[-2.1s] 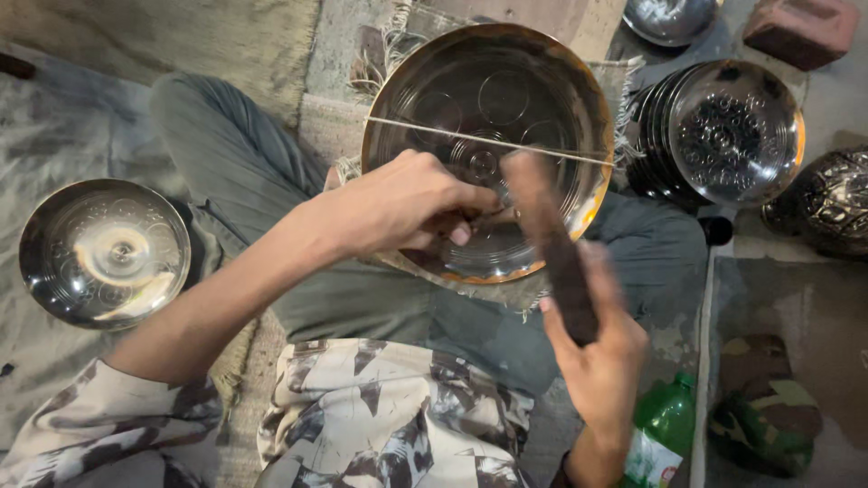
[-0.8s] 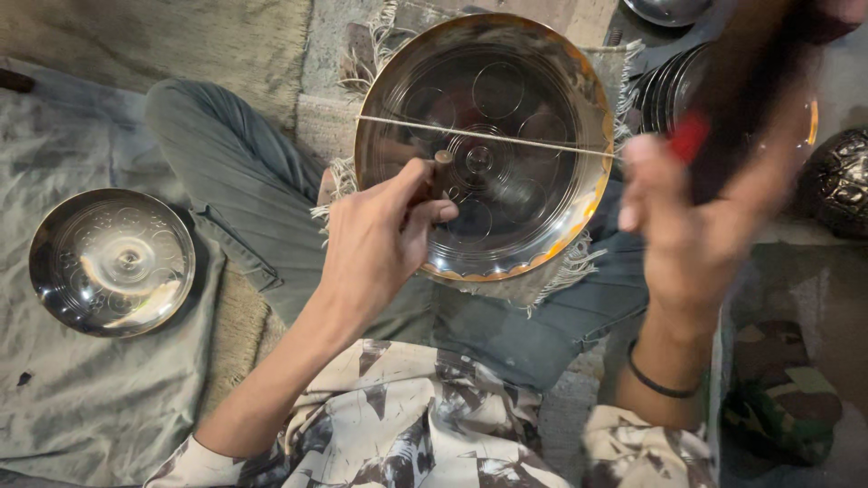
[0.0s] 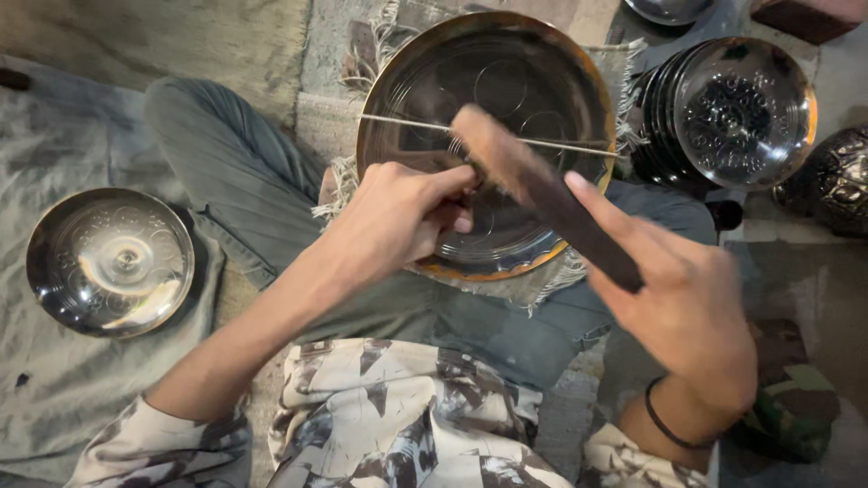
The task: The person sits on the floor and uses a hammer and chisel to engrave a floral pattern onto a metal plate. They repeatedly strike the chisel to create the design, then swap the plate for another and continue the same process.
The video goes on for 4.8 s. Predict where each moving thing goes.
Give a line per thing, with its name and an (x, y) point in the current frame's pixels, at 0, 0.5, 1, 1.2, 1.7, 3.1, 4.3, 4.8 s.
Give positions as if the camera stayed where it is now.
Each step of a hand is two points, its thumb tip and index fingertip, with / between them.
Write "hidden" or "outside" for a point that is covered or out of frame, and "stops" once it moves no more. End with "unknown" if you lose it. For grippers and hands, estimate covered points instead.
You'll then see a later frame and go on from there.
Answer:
wooden striking stick with red mark: (547, 197) (575, 234) (612, 267) (601, 269) (654, 277) (625, 91) (542, 190) (553, 205)
small metal chisel: (471, 183) (501, 204) (503, 245) (507, 228) (507, 236) (422, 170) (468, 177) (485, 193)
left hand: (448, 218)/(475, 181) (450, 228)/(494, 202) (443, 242)/(493, 235) (453, 237)/(492, 223) (466, 246)/(490, 229) (433, 190)/(423, 156) (438, 214)/(481, 178) (440, 220)/(487, 183)
right hand: (586, 258)/(607, 173) (573, 281)/(643, 223) (541, 319)/(617, 277) (548, 323)/(624, 282) (575, 321)/(660, 299) (578, 152)/(695, 36) (578, 236)/(609, 169) (576, 254)/(624, 172)

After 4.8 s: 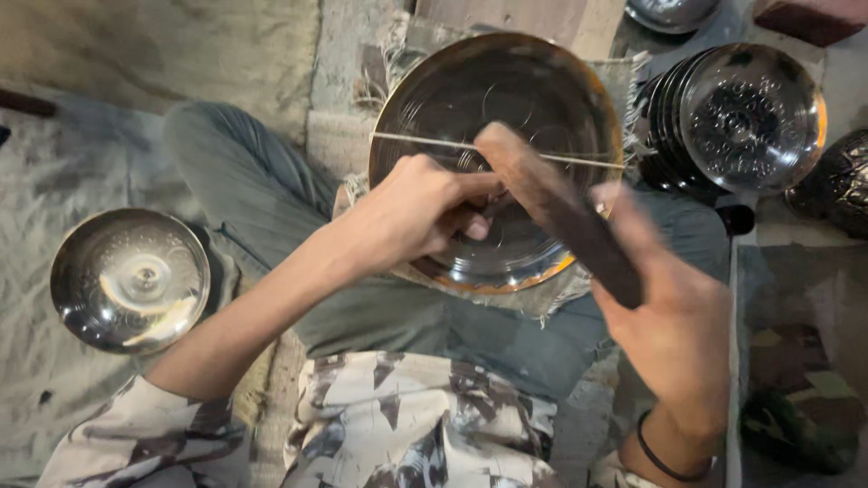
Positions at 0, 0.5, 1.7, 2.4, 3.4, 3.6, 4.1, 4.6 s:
wooden striking stick with red mark: (563, 214) (613, 231) (765, 246) (616, 269) (644, 231) (551, 220) (450, 142) (443, 80)
small metal chisel: (494, 203) (510, 223) (509, 220) (493, 225) (487, 213) (466, 190) (400, 163) (360, 108)
left hand: (449, 231)/(496, 193) (457, 240)/(514, 215) (450, 235)/(514, 209) (452, 236)/(502, 218) (428, 238)/(494, 205) (431, 226)/(465, 192) (385, 192)/(399, 155) (360, 134)/(352, 89)
right hand: (588, 263)/(635, 180) (584, 286)/(666, 232) (621, 282)/(719, 246) (564, 329)/(632, 281) (571, 297)/(637, 238) (563, 279)/(593, 207) (506, 196)/(489, 102) (498, 138)/(461, 33)

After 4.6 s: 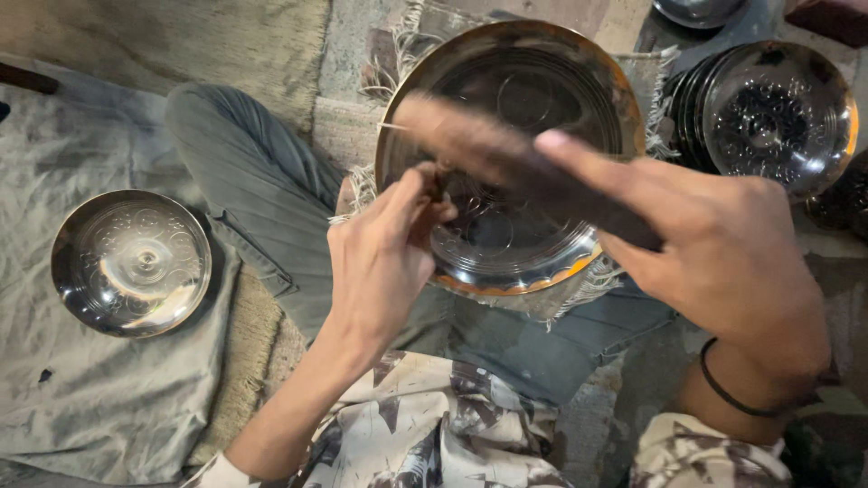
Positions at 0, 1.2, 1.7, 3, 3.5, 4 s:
wooden striking stick with red mark: (529, 169) outside (721, 149) (531, 201) (464, 90) outside
small metal chisel: (437, 183) (386, 49) (455, 198) (468, 191) (410, 117) (373, 59)
left hand: (432, 205)/(432, 168) (373, 111)/(379, 61) (424, 218)/(470, 177) (403, 206)/(466, 182) (369, 173)/(415, 110) (368, 94)/(371, 50)
right hand: (578, 225)/(557, 134) (513, 64)/outside (591, 279)/(715, 215) (538, 264)/(612, 194) (524, 159)/(555, 42) (490, 88)/outside

